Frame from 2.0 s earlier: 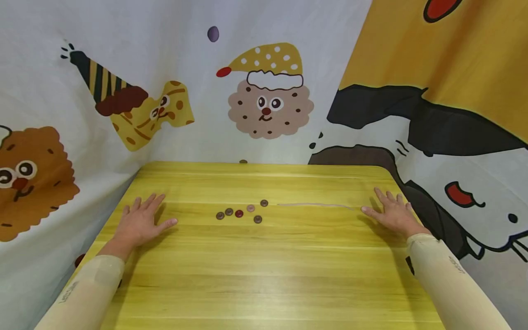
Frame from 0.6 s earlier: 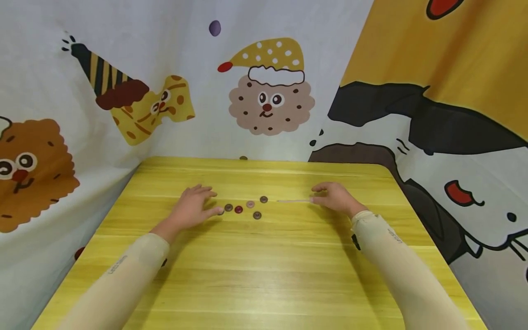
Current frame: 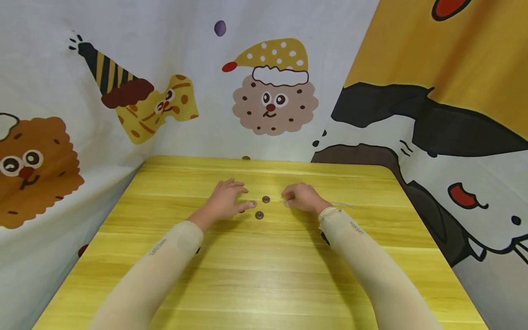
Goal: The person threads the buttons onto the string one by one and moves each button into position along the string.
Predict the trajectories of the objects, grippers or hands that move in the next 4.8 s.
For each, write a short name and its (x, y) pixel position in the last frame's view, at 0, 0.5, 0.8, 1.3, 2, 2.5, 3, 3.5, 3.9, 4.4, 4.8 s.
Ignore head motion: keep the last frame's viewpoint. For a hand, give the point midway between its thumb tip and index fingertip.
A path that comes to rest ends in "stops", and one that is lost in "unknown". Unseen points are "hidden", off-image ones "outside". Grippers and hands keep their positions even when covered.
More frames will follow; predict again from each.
thin white string: (333, 203) (334, 204) (335, 203) (335, 203) (335, 203) (335, 203) (333, 203) (283, 184) stops
dark brown button: (266, 199) (266, 199) (266, 199) (266, 200) (268, 200) (270, 200) (272, 188) (275, 183) stops
left hand: (251, 199) (261, 200) (267, 201) (268, 201) (270, 202) (271, 199) (272, 188) stops
right hand: (285, 201) (286, 199) (287, 201) (287, 201) (287, 201) (287, 200) (289, 189) (287, 186) stops

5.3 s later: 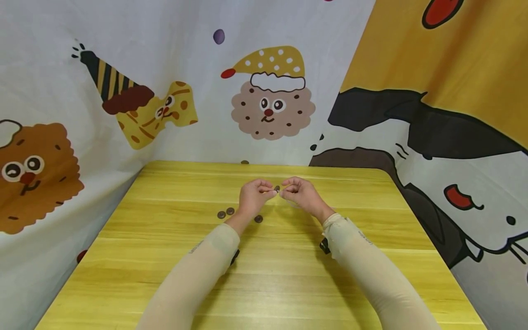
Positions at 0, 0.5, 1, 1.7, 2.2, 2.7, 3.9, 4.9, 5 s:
thin white string: hidden hidden hidden hidden hidden (277, 192) (300, 195) (304, 203) (304, 203)
dark brown button: (277, 188) (279, 189) (278, 192) (277, 194) (278, 195) (281, 196) (324, 199) (333, 207) (333, 207)
right hand: (282, 189) (280, 191) (279, 194) (278, 195) (277, 198) (280, 199) (326, 198) (332, 184) (320, 185)

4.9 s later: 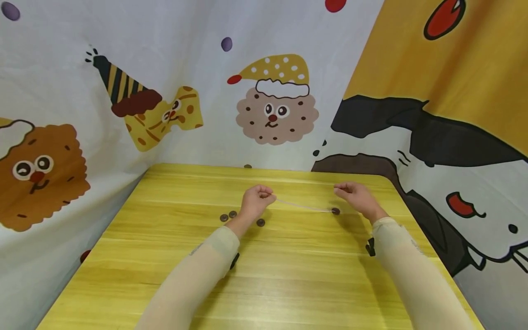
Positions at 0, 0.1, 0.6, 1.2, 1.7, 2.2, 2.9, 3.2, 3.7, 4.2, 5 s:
thin white string: (307, 207) (307, 207) (279, 199) (282, 201) (284, 203) (285, 203) (282, 204) (282, 204) (284, 202) stops
pink button: hidden hidden hidden hidden (254, 211) (255, 212) (255, 211) (255, 211) (257, 201) (272, 196) (275, 196)
left hand: (276, 196) (276, 195) (278, 196) (274, 195) (255, 209) (258, 211) (257, 214) (257, 214) (260, 200) (271, 196) (275, 198)
right hand: (335, 189) (323, 190) (281, 202) (285, 202) (287, 203) (287, 205) (286, 205) (286, 206) (287, 203) stops

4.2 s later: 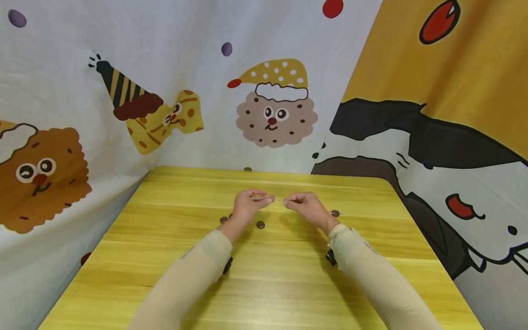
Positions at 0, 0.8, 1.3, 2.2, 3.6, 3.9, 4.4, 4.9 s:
thin white string: (282, 202) (281, 201) (281, 201) hidden (325, 212) (326, 213) (326, 213) (287, 207)
pink button: (271, 198) (275, 198) (276, 199) (281, 201) (282, 208) (282, 208) (283, 211) (293, 211)
left hand: (270, 198) (274, 200) (275, 200) stops
right hand: (285, 203) (284, 203) (284, 203) (283, 206) (283, 208) (283, 208) (281, 214) (295, 213)

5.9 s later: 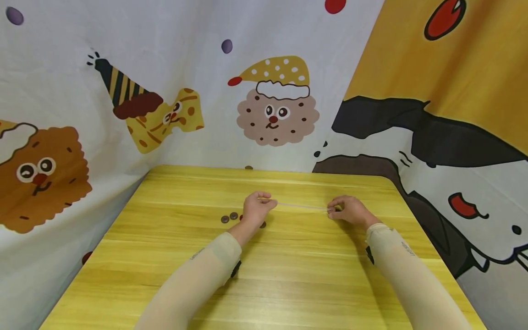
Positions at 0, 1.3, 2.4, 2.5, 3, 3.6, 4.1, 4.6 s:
thin white string: (308, 207) (282, 204) (281, 201) (281, 200) (281, 201) (284, 203) stops
brown button: (263, 225) (263, 225) (263, 225) (263, 225) (263, 225) (263, 225) (263, 222) (262, 214)
left hand: (275, 201) (276, 202) (276, 199) (276, 199) (275, 200) (263, 216) (266, 221) (266, 215)
right hand: (331, 212) (287, 199) (285, 202) (284, 202) (284, 204) (287, 205) stops

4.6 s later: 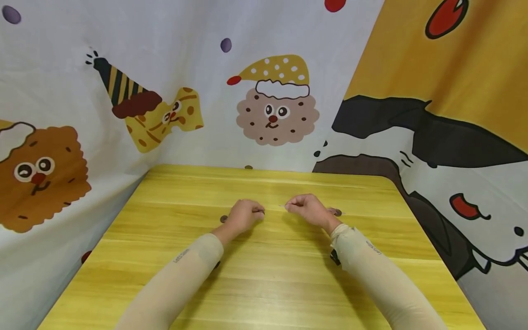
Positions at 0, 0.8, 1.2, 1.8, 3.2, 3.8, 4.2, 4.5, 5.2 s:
brown button: (262, 214) (274, 197) (275, 198) (278, 199) (281, 199) (283, 201) (281, 204) stops
left hand: (266, 215) (273, 197) (275, 198) stops

